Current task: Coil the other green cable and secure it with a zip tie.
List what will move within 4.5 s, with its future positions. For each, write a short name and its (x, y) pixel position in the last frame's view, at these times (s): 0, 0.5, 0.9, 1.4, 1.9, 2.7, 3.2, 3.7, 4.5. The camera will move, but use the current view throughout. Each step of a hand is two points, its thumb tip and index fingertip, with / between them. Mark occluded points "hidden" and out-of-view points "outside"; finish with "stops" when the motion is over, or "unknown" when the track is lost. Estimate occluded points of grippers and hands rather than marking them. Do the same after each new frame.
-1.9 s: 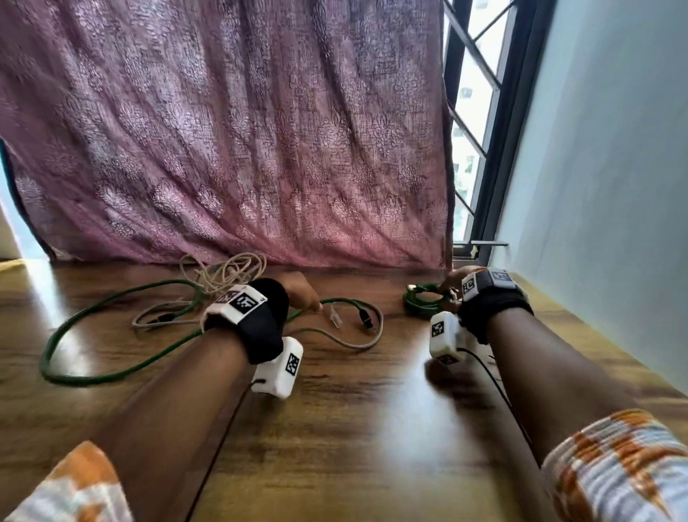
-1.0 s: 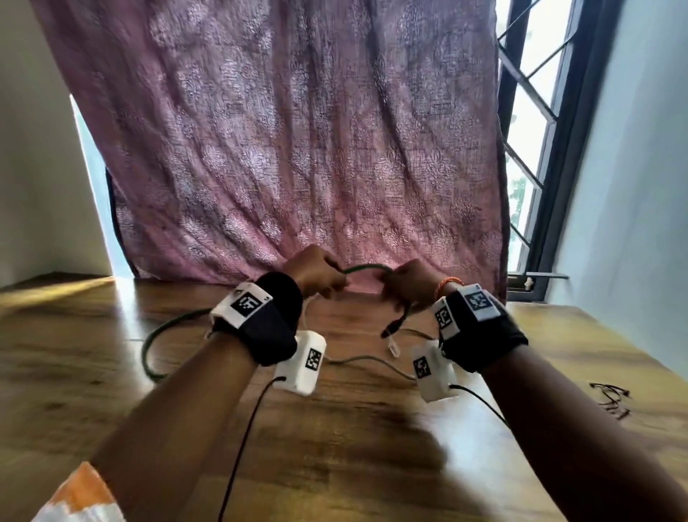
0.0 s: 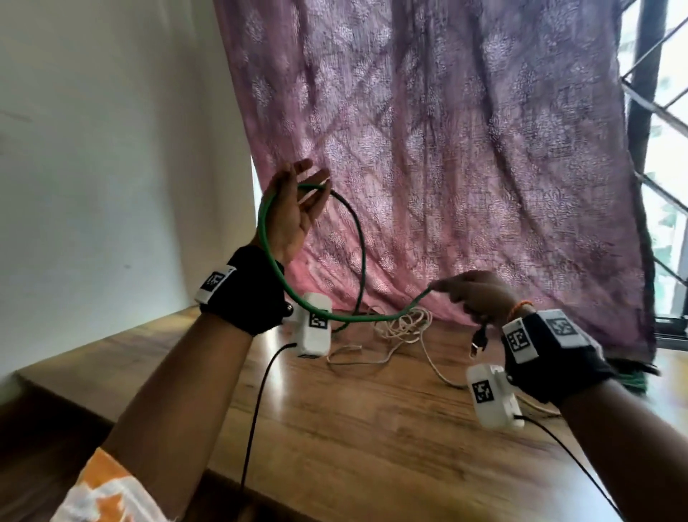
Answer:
green cable: (317, 264) (331, 272) (349, 325) (426, 294) (472, 165) (538, 241) (531, 241) (497, 224) (541, 211)
left hand: (289, 169)/(314, 170) (279, 187)/(292, 195) (258, 279)/(265, 269) (445, 255)/(434, 244) (462, 167)/(461, 170) (530, 256)/(524, 272) (529, 244)/(518, 244) (501, 219)/(497, 214) (535, 242)/(528, 252)
right hand: (430, 283)/(447, 294) (431, 273)/(435, 279) (496, 254)/(493, 244) (483, 243)/(473, 234) (518, 181)/(521, 202) (576, 196)/(568, 185) (558, 209)/(540, 209) (508, 216)/(503, 238) (561, 192)/(555, 190)

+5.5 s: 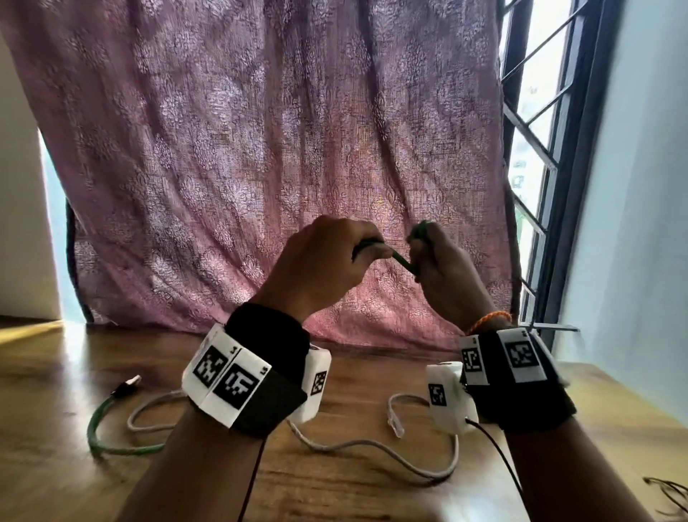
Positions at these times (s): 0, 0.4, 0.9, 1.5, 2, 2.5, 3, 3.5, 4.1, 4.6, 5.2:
green cable: (411, 253) (372, 257) (397, 241) (437, 234) (441, 237) (432, 231) (410, 249) (411, 257) (411, 259) (404, 277) (394, 272)
left hand: (394, 247)/(387, 250) (368, 228)/(355, 223) (378, 252)/(389, 258) (424, 266)/(415, 278) (429, 273)/(414, 283) (441, 268)/(429, 254) (428, 244)/(406, 231) (400, 223)/(395, 224) (404, 237)/(392, 250) (399, 249)/(396, 263) (405, 231)/(393, 256)
right hand: (414, 244)/(409, 245) (376, 246)/(366, 274) (410, 213)/(399, 255) (452, 186)/(425, 210) (444, 200)/(429, 195) (412, 216)/(412, 227) (403, 235)/(393, 255) (420, 211)/(395, 263) (406, 211)/(388, 247) (407, 229)/(391, 262) (400, 216)/(394, 251)

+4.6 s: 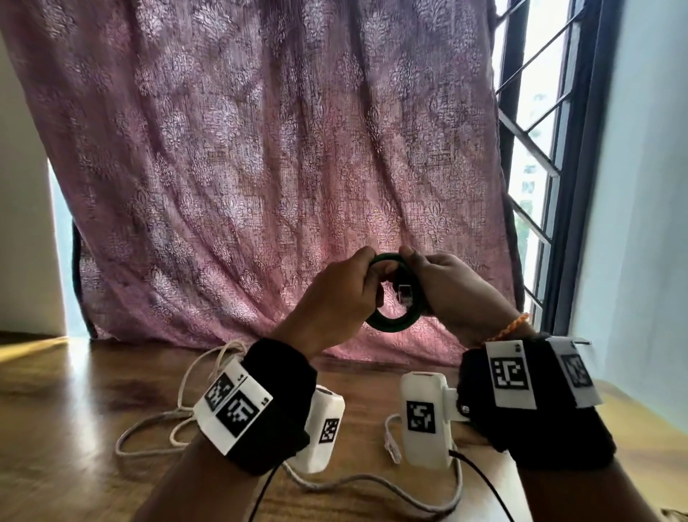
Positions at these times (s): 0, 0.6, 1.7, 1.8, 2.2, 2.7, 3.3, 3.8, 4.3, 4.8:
green cable: (393, 293) (379, 289) (416, 253) (424, 247) (436, 235) (433, 252) (378, 254) (381, 279) (405, 267) (405, 279)
left hand: (387, 264)/(384, 280) (389, 247)/(379, 272) (380, 234)/(396, 258) (385, 236)/(404, 254) (399, 280)/(407, 278) (416, 292)/(415, 298) (395, 271)/(360, 258) (379, 239)/(361, 239) (391, 214)/(396, 253) (399, 235)/(395, 259)
right hand: (395, 244)/(380, 277) (384, 231)/(377, 268) (429, 206)/(426, 219) (440, 204)/(438, 209) (458, 189)/(462, 186) (449, 192)/(441, 210) (369, 230)/(369, 265) (379, 193)/(380, 277) (405, 171)/(411, 254) (388, 206)/(408, 258)

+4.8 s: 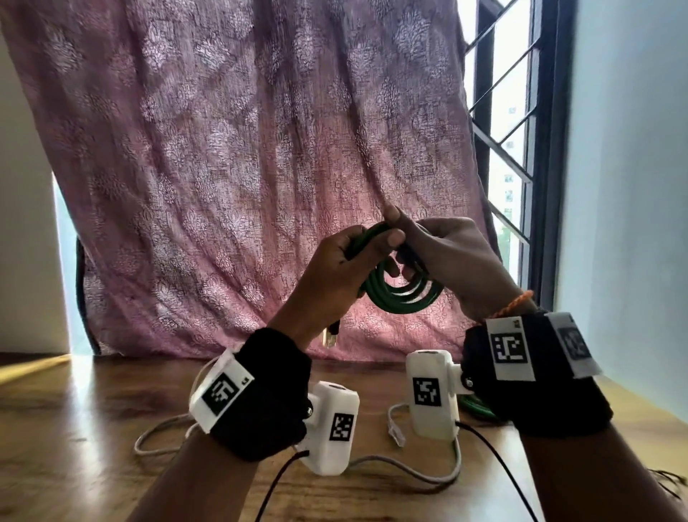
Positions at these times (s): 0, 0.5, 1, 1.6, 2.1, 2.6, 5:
green cable: (400, 269) (388, 276) (383, 313) (396, 280) (404, 262) (398, 257) (400, 414)
left hand: (393, 232)/(390, 254) (378, 220)/(404, 263) (393, 262)/(386, 299) (351, 264)/(371, 266) (376, 275)/(374, 270) (370, 264)/(389, 264) (386, 366)/(407, 385)
right hand: (383, 208)/(401, 251) (393, 206)/(387, 259) (381, 280)/(369, 268) (390, 253)/(382, 248) (407, 231)/(394, 222) (395, 224)/(383, 204) (667, 437)/(676, 449)

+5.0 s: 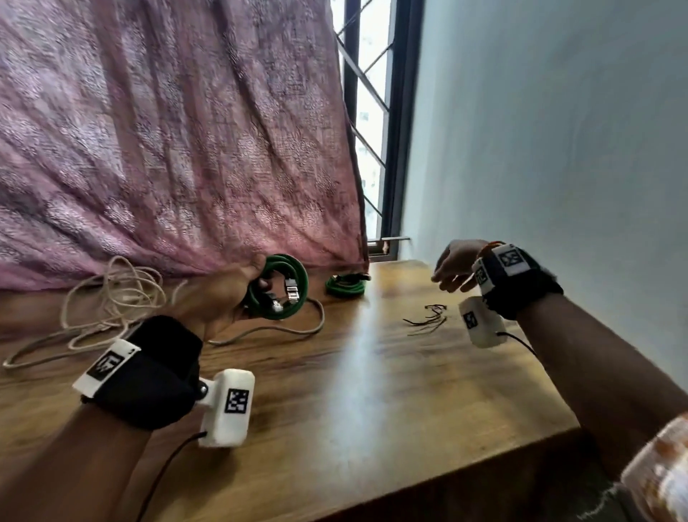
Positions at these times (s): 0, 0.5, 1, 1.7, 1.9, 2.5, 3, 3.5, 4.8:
green cable: (277, 286) (278, 292) (277, 296) (270, 299) (269, 298) (271, 299) (268, 297) (253, 289) (229, 284)
black twist tie: (424, 321) (424, 321) (424, 321) (416, 311) (391, 285) (369, 308) (369, 308) hidden hidden
thin dark twist tie: hidden hidden hidden (429, 312) (429, 312) (427, 313) (388, 277) (250, 279) (227, 251)
left hand: (265, 254)/(282, 265) (268, 259)/(283, 277) (269, 264)/(283, 282) (263, 266)/(276, 285) (262, 265)/(275, 284) (262, 265)/(278, 281) (259, 264)/(271, 286) (241, 250)/(251, 271) (224, 248)/(225, 260)
right hand: (435, 279)/(438, 285) (433, 298)/(427, 296) (434, 278)/(438, 274) (433, 295)/(433, 291) (418, 286)/(414, 280) (415, 295)/(419, 291) (390, 267)/(386, 270) (258, 269)/(252, 258) (240, 260)/(240, 258)

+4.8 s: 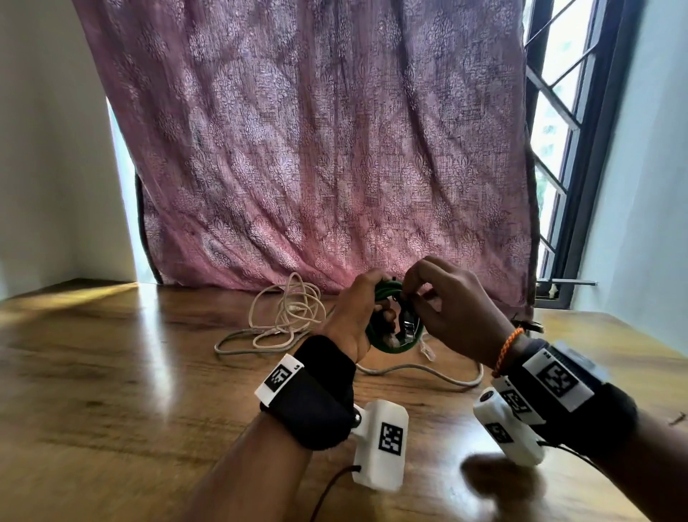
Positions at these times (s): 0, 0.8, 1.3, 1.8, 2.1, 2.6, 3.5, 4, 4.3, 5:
green cable: (393, 317) (393, 315) (392, 318) (393, 321) (393, 322) (393, 324) (394, 324) (397, 325) (399, 322) (416, 307)
thin dark twist tie: (398, 284) (399, 273) (398, 272) (396, 278) (396, 277) (398, 280) (398, 278) (401, 279) (407, 278) (417, 266)
left hand: (390, 279)/(392, 292) (397, 271)/(398, 277) (398, 274)/(397, 274) (398, 279)/(399, 281) (396, 279)/(398, 282) (397, 280)/(400, 282) (398, 278)/(399, 282) (399, 281)/(400, 283) (404, 277)/(408, 281) (424, 287)/(421, 257)
right hand: (408, 295)/(408, 292) (403, 287)/(418, 270) (401, 278)/(404, 272) (402, 283)/(404, 276) (402, 285)/(402, 278) (402, 286)/(402, 280) (404, 284)/(404, 279) (406, 285)/(406, 279) (409, 283)/(410, 276) (424, 268)/(418, 260)

